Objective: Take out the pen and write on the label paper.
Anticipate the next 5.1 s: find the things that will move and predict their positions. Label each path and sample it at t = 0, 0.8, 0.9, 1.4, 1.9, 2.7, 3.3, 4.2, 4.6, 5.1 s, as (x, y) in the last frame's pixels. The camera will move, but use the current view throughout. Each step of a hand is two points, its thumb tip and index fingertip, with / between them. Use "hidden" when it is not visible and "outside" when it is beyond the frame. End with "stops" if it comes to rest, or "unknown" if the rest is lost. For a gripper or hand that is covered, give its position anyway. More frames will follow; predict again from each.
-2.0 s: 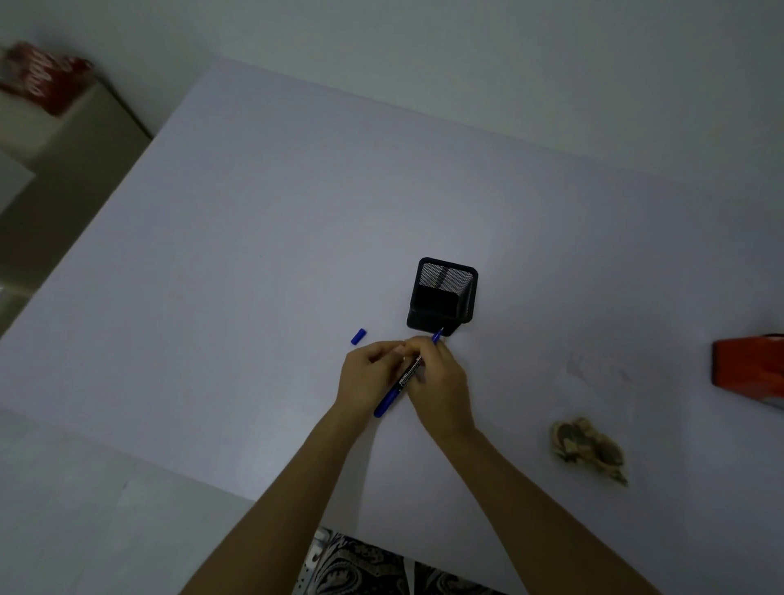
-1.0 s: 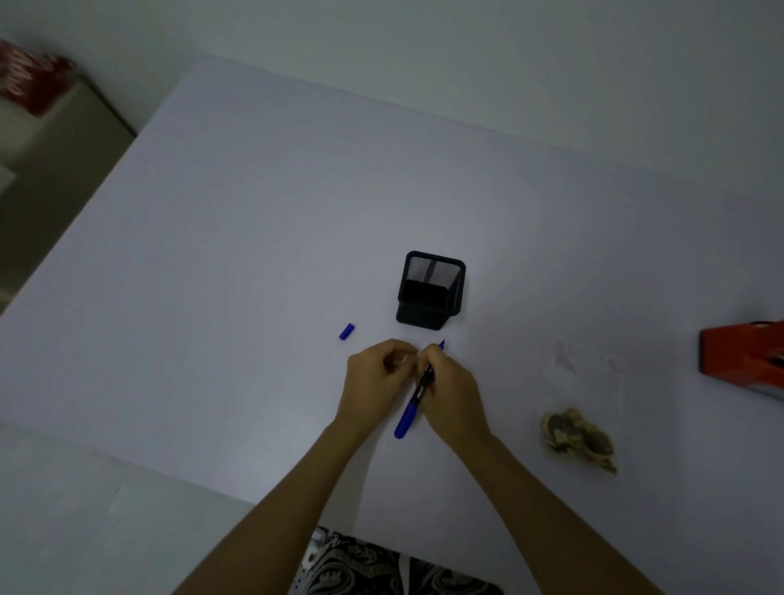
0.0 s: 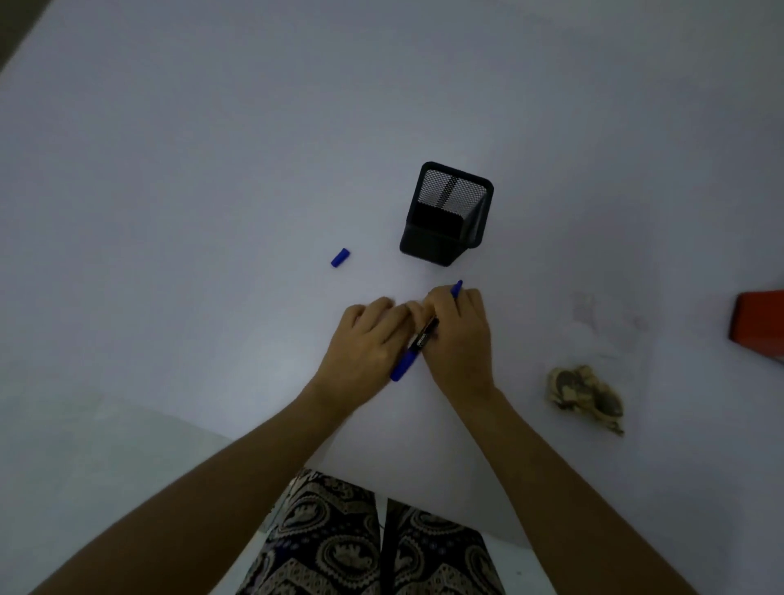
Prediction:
blue marker pen: (425, 334) (451, 307) (451, 304) (446, 301) (444, 301) (445, 300) (453, 301) stops
left hand: (405, 341)/(410, 319) (406, 328)/(407, 317) stops
right hand: (427, 301)/(430, 312) (419, 280)/(424, 300) (421, 281)/(426, 301) (420, 282)/(426, 300) (422, 285)/(427, 302) (427, 290)/(430, 304) (432, 292)/(435, 306) (431, 291)/(433, 306) (433, 291)/(436, 308) (439, 292)/(442, 308)

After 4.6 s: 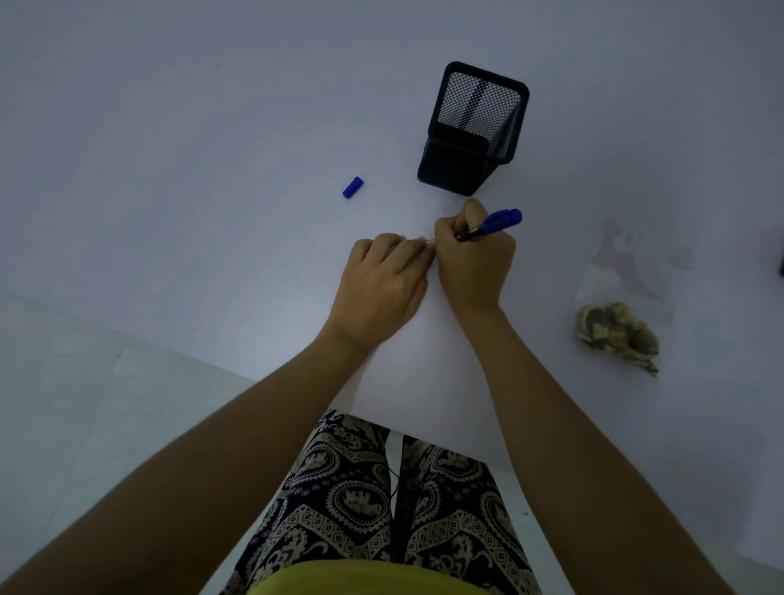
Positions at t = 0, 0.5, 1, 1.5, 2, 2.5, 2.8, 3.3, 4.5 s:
blue marker pen: (475, 231) (480, 229) (481, 233) (486, 234) (503, 233) (536, 228) (482, 224) (467, 235) (540, 23)
small blue pen cap: (353, 188) (353, 188) (353, 188) (353, 188) (353, 188) (353, 188) (353, 188) (353, 188) outside
left hand: (423, 265)/(426, 243) (422, 265)/(426, 243) (423, 265)/(424, 244) (423, 264)/(429, 242) (424, 262)/(430, 243) (419, 268)/(426, 244) (423, 275)/(428, 256) (417, 262)/(423, 250) outside
right hand: (452, 222)/(456, 238) (459, 223)/(462, 238) (453, 223)/(455, 236) (462, 223)/(465, 238) (471, 222)/(476, 239) (484, 217)/(494, 235) (432, 168)/(433, 201) (422, 182)/(425, 211) outside

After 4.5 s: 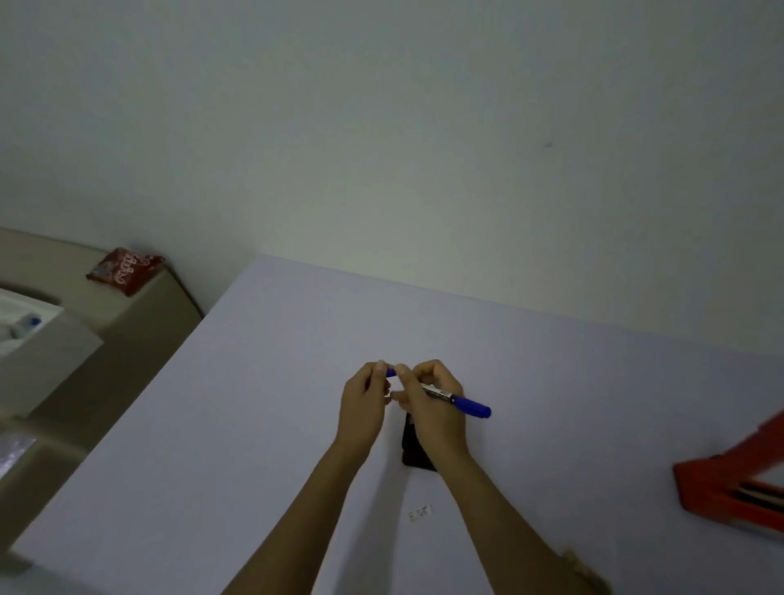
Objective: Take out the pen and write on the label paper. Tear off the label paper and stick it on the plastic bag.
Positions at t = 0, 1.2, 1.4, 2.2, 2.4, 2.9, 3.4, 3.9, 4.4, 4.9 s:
blue marker pen: (446, 397) (458, 398) (451, 413) (410, 414) (416, 422) stops
small blue pen cap: (390, 372) (417, 396) (412, 404) stops
small white label sticker: (420, 513) (420, 513) (420, 513) (420, 513) (420, 513) (420, 513) (424, 503) (427, 505) (463, 431) (550, 356)
left hand: (379, 365)/(400, 373) (409, 384)/(419, 377) (409, 386)/(418, 392) (411, 399)/(405, 406) (418, 408)/(416, 405) (410, 457)/(411, 448) (420, 518)/(415, 493) (415, 508)/(418, 490) (456, 423)/(458, 424) (516, 331)/(537, 333)
right hand: (399, 367)/(407, 381) (428, 371)/(407, 383) (418, 384)/(406, 399) (399, 478)/(398, 479) (410, 485)/(408, 484) (416, 496)/(419, 480) (427, 505)/(425, 494) (427, 509)/(422, 499) (475, 424)/(463, 428) (551, 344)/(539, 353)

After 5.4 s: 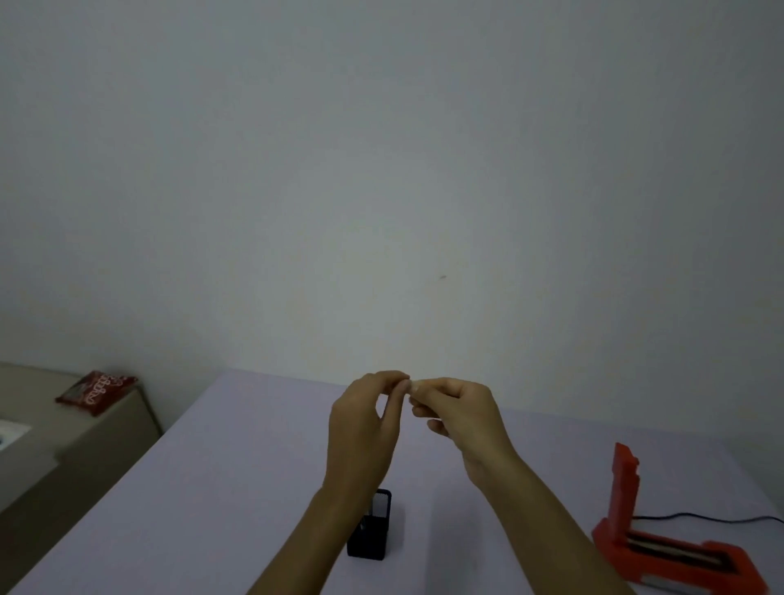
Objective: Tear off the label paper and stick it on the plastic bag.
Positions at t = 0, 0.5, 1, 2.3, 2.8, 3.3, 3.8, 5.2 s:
small white label sticker: (409, 388) (407, 373) (412, 370) (415, 371) (413, 375) (409, 375) (385, 385) (310, 467)
white label backing strip: hidden hidden hidden hidden hidden hidden (398, 390) outside
left hand: (406, 386)/(408, 378) (402, 384)/(403, 370) (406, 377)/(409, 366) (413, 380)/(409, 372) (407, 384)/(408, 373) (404, 382)/(402, 376) (378, 384)/(382, 382) (314, 460)/(312, 468)
right hand: (412, 383)/(408, 388) (415, 370)/(403, 373) (420, 368)/(411, 366) (422, 366)/(412, 373) (419, 366)/(409, 377) (415, 373)/(405, 375) (411, 391)/(403, 392) outside

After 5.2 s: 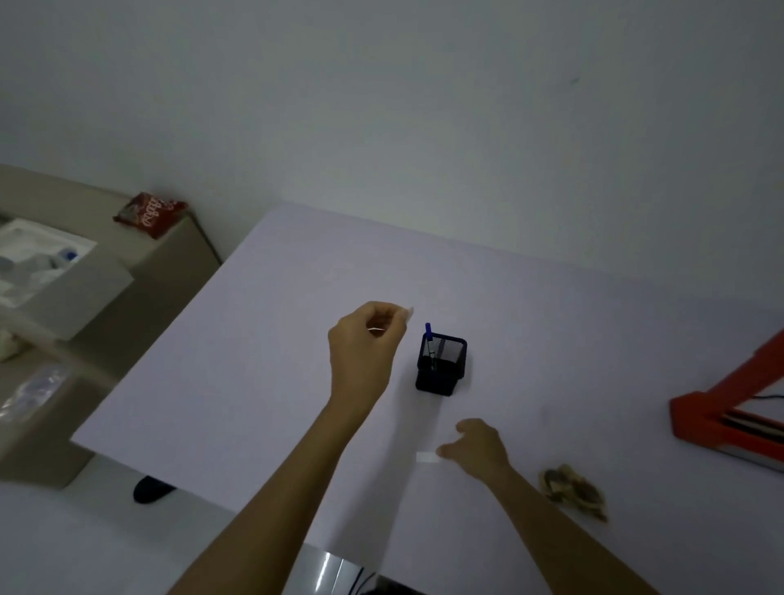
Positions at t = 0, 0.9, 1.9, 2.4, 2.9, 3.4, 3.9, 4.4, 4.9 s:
small white label sticker: (408, 313) (544, 288) (579, 438) (575, 450) (575, 451) (572, 450) (574, 451) (577, 449) (562, 382)
clear plastic bag of dried herbs: (573, 477) (573, 477) (573, 477) (573, 477) (573, 477) (573, 477) (573, 477) (573, 477) (559, 397)
left hand: (409, 306)/(405, 314) (524, 284)/(528, 271) (568, 429)/(565, 431) (565, 440)/(564, 443) (566, 446)/(545, 427) (565, 445)/(546, 427) (565, 445)/(546, 428) (547, 439)/(527, 441) (532, 392)/(532, 393)
right hand: (438, 453)/(449, 451) (564, 290)/(548, 289) (588, 442)/(590, 445) (586, 452)/(587, 458) (583, 452)/(594, 468) (580, 451)/(601, 465) (585, 456)/(602, 460) (598, 469)/(608, 476) (579, 401)/(588, 399)

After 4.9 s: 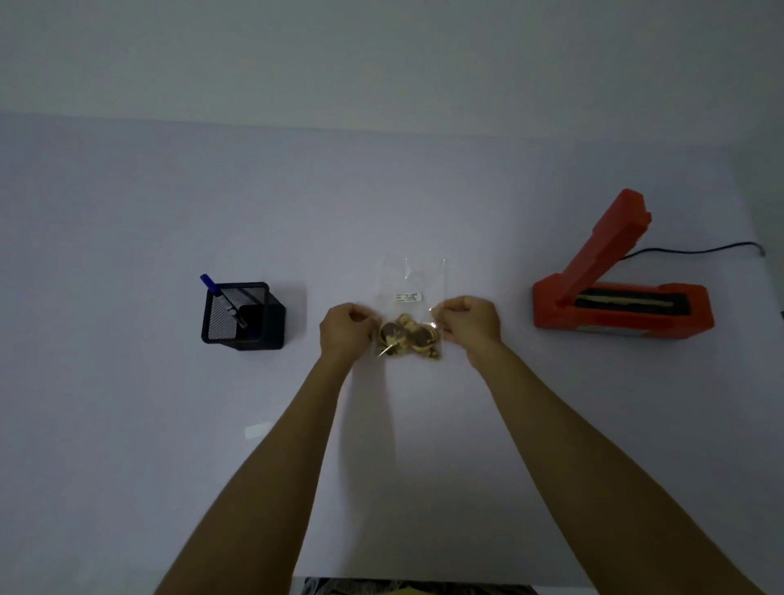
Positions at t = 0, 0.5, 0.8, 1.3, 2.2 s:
small white label sticker: (409, 297) (405, 271) stops
clear plastic bag of dried herbs: (410, 314) (408, 285) stops
left hand: (376, 318)/(376, 320) (381, 289)/(374, 299) (383, 288)/(372, 300) (379, 279)/(364, 290) (576, 324)/(560, 287)
right hand: (430, 314)/(438, 311) (423, 281)/(436, 283) (426, 282)/(445, 282) (434, 287)/(452, 288) (684, 346)/(720, 304)

